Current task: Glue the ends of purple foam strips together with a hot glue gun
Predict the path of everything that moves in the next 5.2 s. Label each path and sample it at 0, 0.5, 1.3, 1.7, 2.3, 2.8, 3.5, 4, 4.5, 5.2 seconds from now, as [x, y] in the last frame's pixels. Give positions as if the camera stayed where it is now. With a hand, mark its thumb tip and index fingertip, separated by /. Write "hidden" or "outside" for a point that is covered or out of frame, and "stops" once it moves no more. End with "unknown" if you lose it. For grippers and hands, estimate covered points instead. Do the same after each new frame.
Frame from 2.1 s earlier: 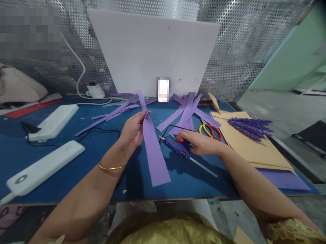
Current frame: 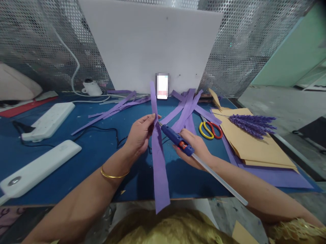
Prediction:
blue hot glue gun: [177, 139] [177, 140] [176, 140] [176, 141] [177, 139] [175, 141] [174, 142] [174, 143] [173, 145] [176, 136]
long purple foam strip: [156, 136] [156, 134] [157, 134] [156, 133] [158, 135] [156, 133] [154, 130] [151, 128] [150, 127] hidden
left hand: [160, 114]/[159, 118] [159, 113]/[159, 117] [158, 112]/[157, 116] [157, 112]/[156, 115] [160, 115]/[160, 118] [157, 112]/[157, 115] [151, 109]/[152, 112] [147, 106]/[148, 110] [144, 106]/[145, 108] unknown

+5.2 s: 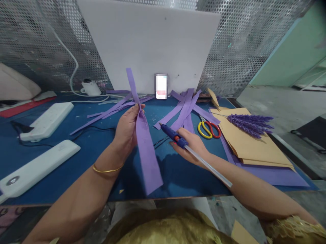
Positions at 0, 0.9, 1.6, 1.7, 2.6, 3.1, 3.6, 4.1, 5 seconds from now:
blue hot glue gun: [174, 136] [174, 160] stops
long purple foam strip: hidden [152, 108] [163, 120] [164, 121] [168, 130] [169, 132] [171, 134] stops
right hand: [172, 143]/[178, 143] [191, 125]/[189, 123] [182, 127]/[187, 127] [183, 125]/[188, 128] [181, 128]/[187, 130] [182, 129]/[185, 133] [179, 132]/[182, 136] [177, 134]/[180, 133] [177, 135]/[178, 134]

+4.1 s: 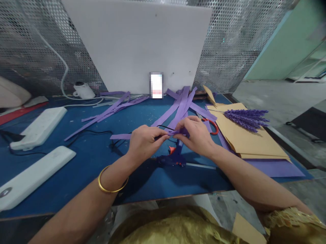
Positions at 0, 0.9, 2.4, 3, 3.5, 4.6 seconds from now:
long purple foam strip: [168, 134] [169, 135] [169, 126] [166, 121] [165, 128] [167, 133]
left hand: [170, 135]/[170, 136] [172, 136]/[170, 136] [162, 128]/[161, 131] [154, 123]/[154, 126] [161, 127]/[160, 130] [168, 134]/[165, 137]
right hand: [174, 133]/[177, 132] [175, 135]/[176, 134] [185, 122]/[187, 120] [189, 118]/[191, 116] [182, 125]/[182, 124] [176, 133]/[175, 132]

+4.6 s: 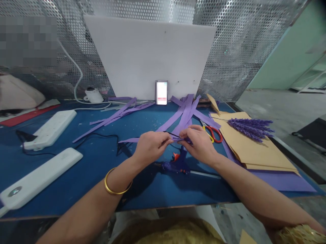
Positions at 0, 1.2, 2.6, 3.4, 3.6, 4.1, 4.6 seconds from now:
long purple foam strip: [172, 139] [171, 129] [175, 104] [165, 112] [159, 119] [141, 118] [143, 106]
left hand: [174, 140]/[170, 143] [162, 130]/[160, 135] [172, 106]/[171, 107] [165, 105]/[160, 109] [156, 108]/[152, 111] [142, 110]/[139, 113] [143, 96]/[141, 101]
right hand: [180, 140]/[180, 138] [192, 126]/[192, 125] [180, 110]/[183, 109] [172, 121]/[172, 123] [172, 128]/[168, 129] [184, 162]/[174, 165] unknown

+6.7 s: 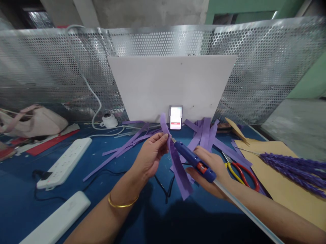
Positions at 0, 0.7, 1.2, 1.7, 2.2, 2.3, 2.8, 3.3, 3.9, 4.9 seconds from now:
blue hot glue gun: [194, 161] [194, 162] [194, 161] [193, 162] [193, 163] [192, 163] [193, 164] [192, 164] [190, 165] [189, 147]
long purple foam strip: [172, 147] [171, 147] [171, 146] [170, 143] [167, 141] [167, 141] [165, 140] [163, 139] stops
left hand: [172, 135]/[170, 139] [170, 133]/[168, 137] [172, 135]/[169, 139] [169, 133]/[166, 136] [166, 131]/[162, 132] [166, 131]/[162, 132] [164, 130]/[160, 131] [161, 127]/[156, 129] [159, 126]/[154, 129] [156, 125]/[152, 127]
right hand: [188, 165]/[195, 167] [187, 166]/[194, 168] [186, 166]/[194, 167] [187, 165]/[193, 166] [186, 166]/[194, 168] [186, 166]/[194, 168] [186, 166]/[193, 168] [186, 168]/[193, 169] [184, 168]/[192, 170] [185, 149]/[186, 151]

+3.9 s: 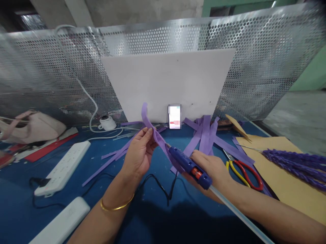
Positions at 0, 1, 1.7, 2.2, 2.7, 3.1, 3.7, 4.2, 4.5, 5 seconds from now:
blue hot glue gun: [190, 167] [189, 147] stops
long purple foam strip: [159, 140] [159, 140] [167, 138] [172, 141] [172, 152] [175, 156] [179, 159] [181, 159] stops
left hand: [156, 127]/[151, 130] [152, 126]/[149, 128] [172, 141]/[168, 139] [190, 166]/[189, 171] [180, 154]/[179, 151] [184, 157]/[184, 157] [187, 158]/[187, 159] [189, 160]/[188, 163] stops
right hand: [184, 169]/[192, 171] [185, 148]/[186, 151] [196, 157]/[204, 143] [202, 145]/[207, 149] [198, 153]/[203, 157] [199, 152]/[200, 150] [197, 155]/[198, 156] [196, 156]/[195, 159] stops

